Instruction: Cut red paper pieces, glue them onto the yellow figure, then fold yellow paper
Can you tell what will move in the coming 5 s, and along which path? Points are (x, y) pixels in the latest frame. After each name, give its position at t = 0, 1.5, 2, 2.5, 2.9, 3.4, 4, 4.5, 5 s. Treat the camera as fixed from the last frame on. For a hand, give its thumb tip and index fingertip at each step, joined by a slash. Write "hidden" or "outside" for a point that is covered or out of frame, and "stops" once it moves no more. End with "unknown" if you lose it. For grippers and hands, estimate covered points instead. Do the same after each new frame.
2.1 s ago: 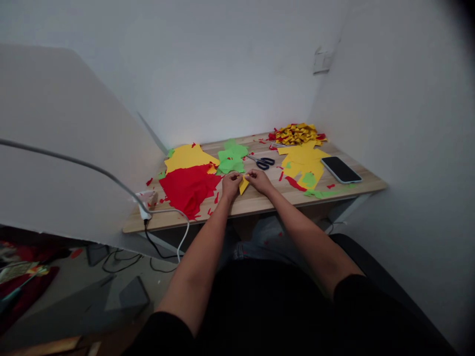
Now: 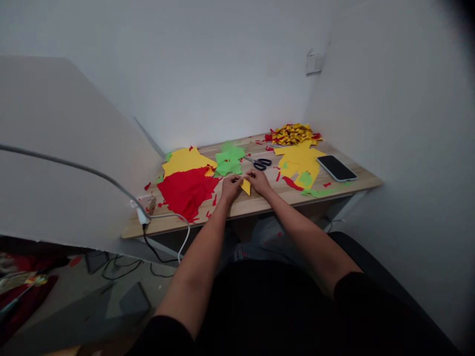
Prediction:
folded yellow paper: (246, 186) (243, 182) (241, 180) (243, 181) (245, 184) (246, 186) (237, 179) (245, 185) (232, 177)

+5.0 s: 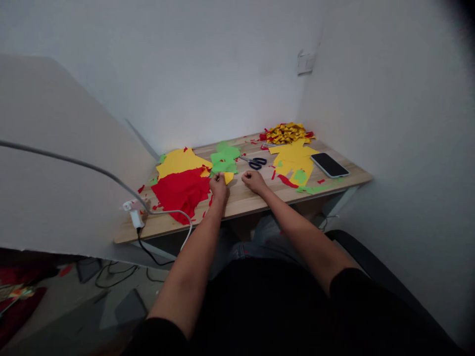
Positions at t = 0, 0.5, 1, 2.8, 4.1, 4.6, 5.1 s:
folded yellow paper: (228, 177) (238, 183) (229, 176) (238, 181) (234, 178) (226, 172) (226, 154)
dark-handled scissors: (253, 162) (253, 162) (253, 162) (253, 162) (250, 162) (256, 157) (258, 214)
left hand: (226, 171)/(225, 170) (236, 174)/(235, 174) (225, 171)/(224, 170) unknown
right hand: (238, 176)/(240, 174) (240, 176)/(240, 180) (239, 176)/(240, 176) (239, 174)/(239, 178) (255, 161)/(256, 158) (254, 157)/(255, 153) (244, 229)/(251, 201)

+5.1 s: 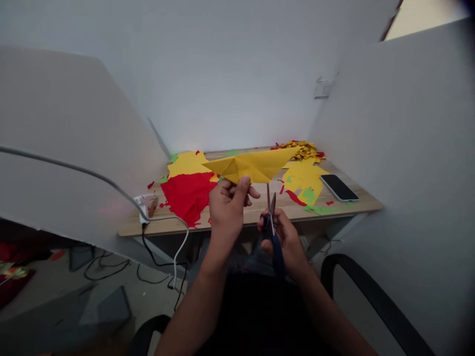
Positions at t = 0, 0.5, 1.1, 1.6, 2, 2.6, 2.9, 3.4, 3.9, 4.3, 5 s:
folded yellow paper: (251, 166) (252, 169) (250, 169) (251, 172) (256, 177) (258, 178) (259, 178) (237, 174) (236, 176) (234, 180) (246, 184)
dark-handled scissors: (272, 227) (265, 220) (264, 220) (262, 222) (262, 225) (262, 226) (261, 223) (262, 221) (264, 180) (272, 179) (272, 180)
left hand: (251, 175)/(251, 190) (253, 178)/(252, 196) (253, 180)/(253, 199) (251, 184)/(251, 200) (252, 187)/(253, 204) (254, 187)/(255, 203) (255, 188)/(256, 202) (242, 181)/(243, 194) (243, 180)/(241, 188) (242, 180)/(241, 188) (234, 180)/(236, 188)
right hand: (256, 240)/(264, 213) (249, 228)/(252, 204) (249, 230)/(252, 205) (247, 235)/(252, 211) (244, 237)/(253, 213) (244, 234)/(251, 215) (245, 233)/(253, 216) (253, 228)/(258, 209) (266, 183)/(269, 175) (259, 184)/(255, 173) (253, 182)/(257, 188)

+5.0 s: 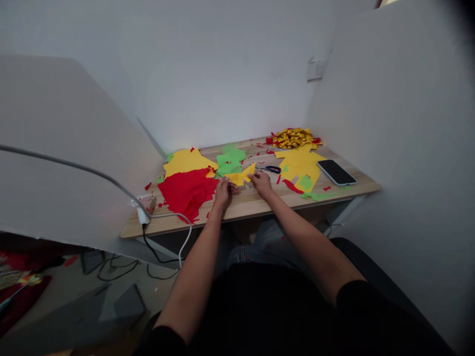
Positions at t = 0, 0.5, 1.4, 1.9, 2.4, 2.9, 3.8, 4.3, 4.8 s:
left hand: (228, 174)/(231, 182) (227, 175)/(232, 182) (237, 183)/(230, 174) (243, 185)/(240, 183) (236, 180)/(234, 179) unknown
right hand: (248, 174)/(252, 180) (247, 174)/(249, 179) (242, 180)/(242, 173) (241, 179)/(241, 180) (240, 181)/(242, 185) (241, 182)/(242, 182) (246, 174)/(245, 174) (241, 183)/(241, 180) (244, 178)/(244, 175)

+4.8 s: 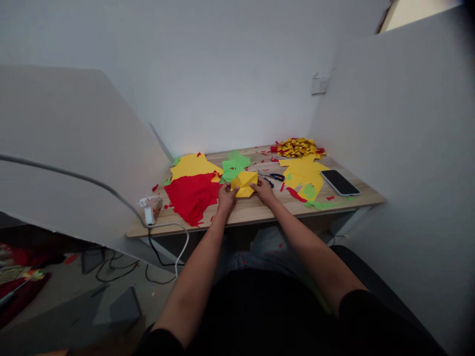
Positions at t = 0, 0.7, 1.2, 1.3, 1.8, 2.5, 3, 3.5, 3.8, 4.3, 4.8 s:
folded yellow paper: (245, 184) (241, 191) (241, 188) (242, 189) (243, 187) (247, 186) (235, 178) (237, 185) (241, 181) (244, 181) (245, 195)
left hand: (236, 183)/(235, 182) (234, 184)/(227, 180) (230, 182)/(229, 180) (229, 181)/(230, 181) (228, 182)/(230, 181) (247, 193)/(239, 179) (230, 181)/(232, 182) (236, 184)/(226, 177) (242, 187)/(241, 186) (239, 185)/(238, 184) (242, 186)/(242, 187)
right hand: (248, 183)/(248, 180) (248, 185)/(248, 185) (245, 187)/(246, 184) (246, 184)/(246, 185) (251, 180)/(250, 180) (256, 179)/(257, 177) (252, 191)/(245, 181) (247, 190)/(244, 188) (248, 189)/(245, 186) (247, 185)/(246, 187) (250, 181)/(251, 188)

